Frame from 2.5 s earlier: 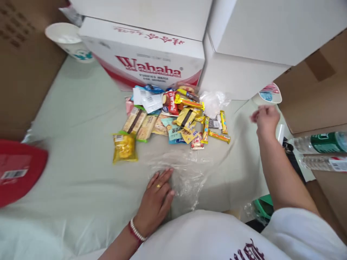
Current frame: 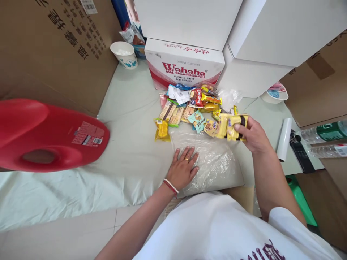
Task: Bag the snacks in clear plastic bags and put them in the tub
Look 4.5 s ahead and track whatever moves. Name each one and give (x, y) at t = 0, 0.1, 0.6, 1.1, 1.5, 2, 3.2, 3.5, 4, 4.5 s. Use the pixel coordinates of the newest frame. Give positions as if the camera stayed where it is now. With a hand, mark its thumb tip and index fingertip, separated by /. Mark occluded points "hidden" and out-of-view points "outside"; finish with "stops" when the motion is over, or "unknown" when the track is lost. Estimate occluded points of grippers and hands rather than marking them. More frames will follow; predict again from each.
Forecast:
clear plastic bag: (210, 160) (210, 160) (210, 160) (210, 160) (210, 160) (209, 154) (206, 152) (213, 154) (199, 155) (196, 156)
yellow snack packets with black stripe: (232, 127) (221, 146) (203, 155) (211, 154) (201, 158) (202, 158) (202, 157) (203, 157) (199, 157) (199, 157)
left hand: (197, 167)/(199, 155) (197, 169)/(199, 154) (188, 172)/(186, 154) (189, 173)/(186, 154) (180, 187)/(190, 175) (178, 172)/(180, 174) (197, 156)/(200, 149) (199, 158)/(202, 152) (191, 154)/(188, 146) (181, 150)/(179, 151)
right hand: (230, 128)/(230, 121) (221, 150)/(220, 141) (203, 163)/(200, 149) (212, 160)/(204, 148) (208, 170)/(203, 156) (226, 170)/(223, 171) (210, 149)/(204, 143) (206, 138)/(208, 134) (205, 164)/(195, 159) (206, 163)/(194, 160)

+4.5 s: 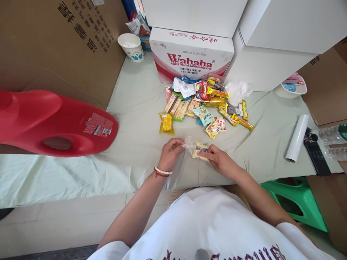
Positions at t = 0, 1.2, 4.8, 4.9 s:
clear plastic bag: (197, 149) (213, 156) (298, 79) (298, 79)
yellow snack packets with black stripe: (202, 152) (208, 153) (301, 80) (301, 80)
clear plastic bag: hidden hidden (247, 108) (242, 123)
left hand: (184, 144)/(182, 144) (206, 152)/(201, 145) (178, 163)/(181, 164) (194, 156)/(196, 156)
right hand: (210, 158)/(197, 154) (222, 157)/(223, 155) (251, 103)/(251, 108) (245, 121)/(247, 125)

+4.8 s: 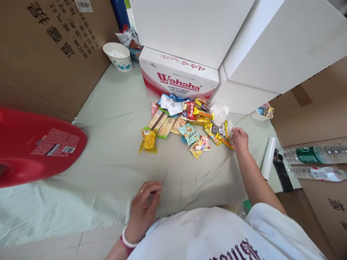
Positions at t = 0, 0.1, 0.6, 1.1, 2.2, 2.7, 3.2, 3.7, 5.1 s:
clear plastic bag: (229, 130) (224, 144) (209, 176) (194, 177) (185, 168) (198, 169) (198, 168) (195, 169) (194, 170)
left hand: (157, 190)/(161, 190) (176, 181)/(178, 181) (199, 176)/(195, 177) (197, 184)/(189, 183) (176, 173)/(174, 177) (184, 182)/(176, 185) (181, 172)/(180, 178) (185, 173)/(184, 176) (187, 172)/(185, 174)
right hand: (232, 126)/(233, 130) (227, 143)/(229, 146) (220, 168)/(220, 170) (199, 171)/(201, 168) (193, 165)/(194, 165) (215, 164)/(214, 168) (191, 176)/(191, 179) (210, 178)/(210, 181) (195, 195)/(194, 180)

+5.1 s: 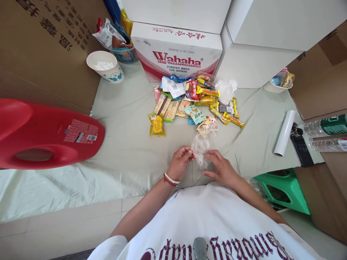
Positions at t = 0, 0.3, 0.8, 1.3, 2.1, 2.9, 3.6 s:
clear plastic bag: (201, 149) (201, 149) (200, 148) (200, 152) (186, 155) (198, 160) (198, 157)
left hand: (194, 150)/(193, 152) (189, 150)/(187, 152) (206, 159)/(195, 150) (193, 151)/(188, 149) (183, 159)/(172, 143) (179, 155)/(182, 152) (177, 159)/(182, 155)
right hand: (204, 170)/(203, 158) (212, 160)/(210, 160) (215, 157)/(214, 159) (213, 164)/(217, 155) (207, 152)/(205, 152) (197, 149)/(197, 146) (214, 143)/(216, 146)

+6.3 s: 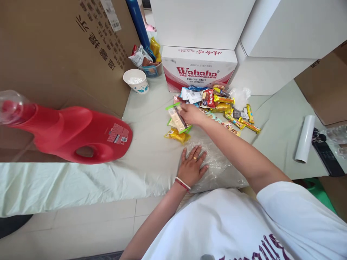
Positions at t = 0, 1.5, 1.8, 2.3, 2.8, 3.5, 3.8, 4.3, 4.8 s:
clear plastic bag: (214, 166) (214, 166) (214, 166) (217, 154) (218, 154) (218, 154) (215, 155) stops
green-edged wafer packets: (178, 118) (213, 160) (217, 159) (217, 159) (220, 159) (216, 156) (213, 157) stops
left hand: (208, 166)/(207, 153) (202, 166)/(197, 146) (194, 193)/(205, 176) (188, 149)/(185, 152) (211, 166)/(218, 159) (206, 148)/(201, 134) (200, 149)/(199, 147) (194, 158)/(201, 161) (195, 155)/(198, 154)
right hand: (181, 112)/(180, 113) (217, 164)/(209, 152) (233, 187)/(225, 170) (239, 154)/(238, 155) (213, 143)/(211, 138) (214, 144)/(209, 144) (218, 154)/(211, 153) (218, 159)/(208, 160) (216, 162)/(210, 164)

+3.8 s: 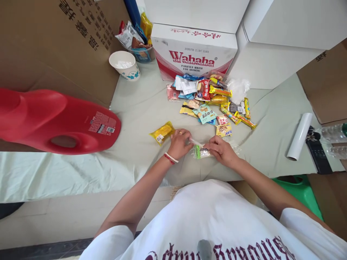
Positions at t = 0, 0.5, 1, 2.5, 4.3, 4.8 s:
clear plastic bag: (206, 149) (207, 152) (206, 152) (211, 150) hidden (277, 89)
green-edged wafer packets: (205, 152) (207, 153) (207, 153) (210, 151) hidden (277, 90)
left hand: (192, 143)/(191, 141) (184, 152)/(192, 156) (185, 149)/(188, 148) (208, 149)/(207, 145) unknown
right hand: (210, 149)/(202, 148) (210, 153)/(199, 154) (207, 156)/(202, 159) (216, 150)/(214, 149) unknown

